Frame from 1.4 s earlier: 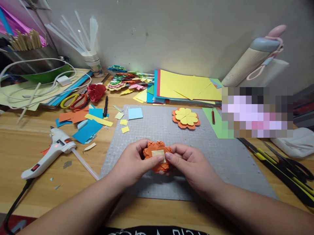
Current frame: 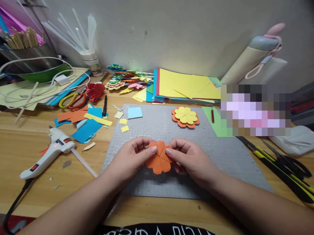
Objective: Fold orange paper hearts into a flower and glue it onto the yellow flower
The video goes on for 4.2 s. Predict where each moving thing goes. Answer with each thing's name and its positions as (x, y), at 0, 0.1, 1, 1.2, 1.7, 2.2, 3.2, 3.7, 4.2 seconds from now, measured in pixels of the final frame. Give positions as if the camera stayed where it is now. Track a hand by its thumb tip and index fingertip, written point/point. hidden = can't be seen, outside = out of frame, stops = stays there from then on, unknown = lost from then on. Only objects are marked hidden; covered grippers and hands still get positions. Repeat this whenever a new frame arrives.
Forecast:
left hand: (161, 147)/(156, 149) (159, 147)/(155, 149) (150, 144)/(148, 137) (151, 152)/(157, 149) (146, 148)/(149, 149) (146, 151)/(151, 151) (144, 148)/(149, 148) (145, 148)/(150, 147) (157, 169)/(158, 143)
right hand: (164, 148)/(170, 156) (166, 145)/(168, 151) (163, 149)/(171, 158) (172, 144)/(173, 149) (164, 163)/(158, 159) (162, 156)/(170, 168) (168, 172)/(154, 150) (167, 171)/(152, 152) (162, 175)/(158, 134)

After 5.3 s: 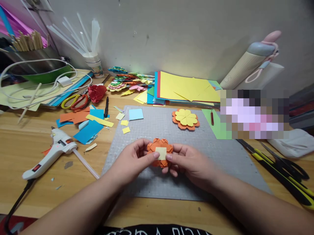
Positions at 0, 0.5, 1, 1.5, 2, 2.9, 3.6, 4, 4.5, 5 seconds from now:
small orange paper flower: (160, 153) (158, 157) (160, 165) (162, 167) (161, 162) (161, 165) (163, 155) (163, 156) (161, 147) (160, 149)
left hand: (160, 153)/(157, 149) (164, 156)/(163, 159) (168, 164)/(166, 168) (167, 164)/(162, 173) (167, 162)/(163, 161) (169, 165)/(164, 167) (160, 151)/(158, 156) (165, 155)/(156, 165) (161, 149)/(155, 158) (159, 153)/(154, 164)
right hand: (164, 156)/(160, 155) (163, 159)/(164, 164) (164, 164)/(171, 173) (166, 166)/(173, 174) (166, 158)/(171, 164) (160, 174)/(164, 174) (167, 152)/(167, 158) (164, 156)/(168, 170) (166, 148)/(170, 159) (166, 152)/(175, 165)

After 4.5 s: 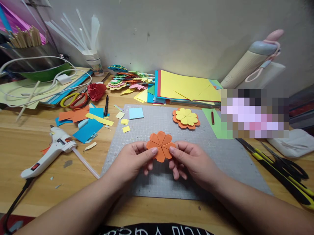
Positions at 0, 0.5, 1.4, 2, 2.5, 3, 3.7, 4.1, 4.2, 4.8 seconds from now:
small orange paper flower: (161, 146) (160, 149) (161, 160) (161, 160) (163, 150) (163, 151) (163, 153) (161, 149) (161, 151) (161, 157)
left hand: (161, 149)/(155, 157) (160, 152)/(154, 163) (163, 150)/(159, 156) (163, 154)/(155, 162) (162, 148)/(159, 155) (158, 147)/(157, 160) (161, 149)/(156, 163) (161, 150)/(158, 153) (162, 150)/(158, 152) (165, 156)/(161, 161)
right hand: (167, 148)/(170, 159) (167, 152)/(175, 165) (162, 157)/(167, 165) (166, 154)/(175, 165) (164, 154)/(165, 158) (166, 149)/(161, 160) (164, 150)/(161, 162) (164, 155)/(160, 160) (164, 155)/(160, 159) (161, 156)/(162, 168)

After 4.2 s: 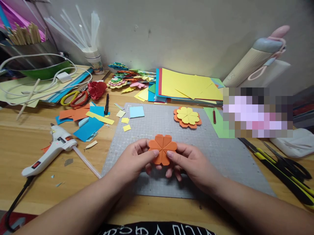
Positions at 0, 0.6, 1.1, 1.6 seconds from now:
small orange paper flower: (162, 149) (162, 156) (153, 147) (125, 146)
layered yellow and orange paper flower: (187, 117) (187, 117) (188, 116) (164, 149)
left hand: (163, 149)/(159, 151) (166, 155)/(162, 160) (158, 146)/(159, 145) (130, 144)/(132, 149)
right hand: (165, 154)/(160, 158) (162, 155)/(163, 167) (185, 122)/(191, 106) (162, 164)/(163, 133)

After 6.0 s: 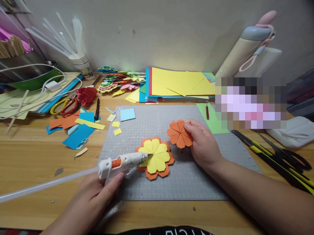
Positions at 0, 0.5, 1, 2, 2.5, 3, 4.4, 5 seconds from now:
small orange paper flower: (180, 133) (180, 133) (180, 134) (178, 134) (161, 144) (163, 149) (153, 152) (152, 153)
white hot glue gun: (119, 166) (120, 167) (118, 160) (98, 141) (65, 144) (41, 146) stops
left hand: (124, 173)/(124, 185) (125, 174)/(122, 191) (122, 168)/(121, 179) (90, 148)/(75, 166) unknown
right hand: (184, 124)/(184, 132) (184, 124)/(183, 132) (183, 124)/(183, 132) (181, 125)/(181, 134) (167, 139)/(173, 148) (167, 141)/(171, 150) (170, 149)/(161, 151) (163, 167)/(152, 162)

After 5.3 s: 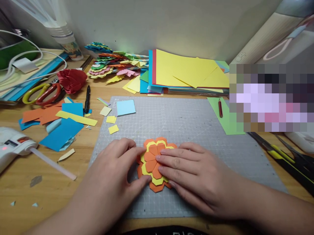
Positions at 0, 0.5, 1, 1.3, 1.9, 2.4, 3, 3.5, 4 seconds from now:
left hand: (146, 172)/(146, 154) (146, 171)/(146, 159) (145, 170)/(145, 160) (145, 170)/(145, 159) (144, 171)/(146, 159) (145, 171)/(147, 158) (144, 171)/(147, 158) (143, 171)/(148, 159) (151, 173)/(157, 158)
right hand: (174, 182)/(158, 174) (174, 181)/(158, 174) (180, 176)/(164, 171) (177, 184)/(161, 178) (176, 181)/(160, 176) (177, 181)/(160, 176) (176, 182)/(161, 177) (176, 183)/(161, 177) (186, 156)/(176, 156)

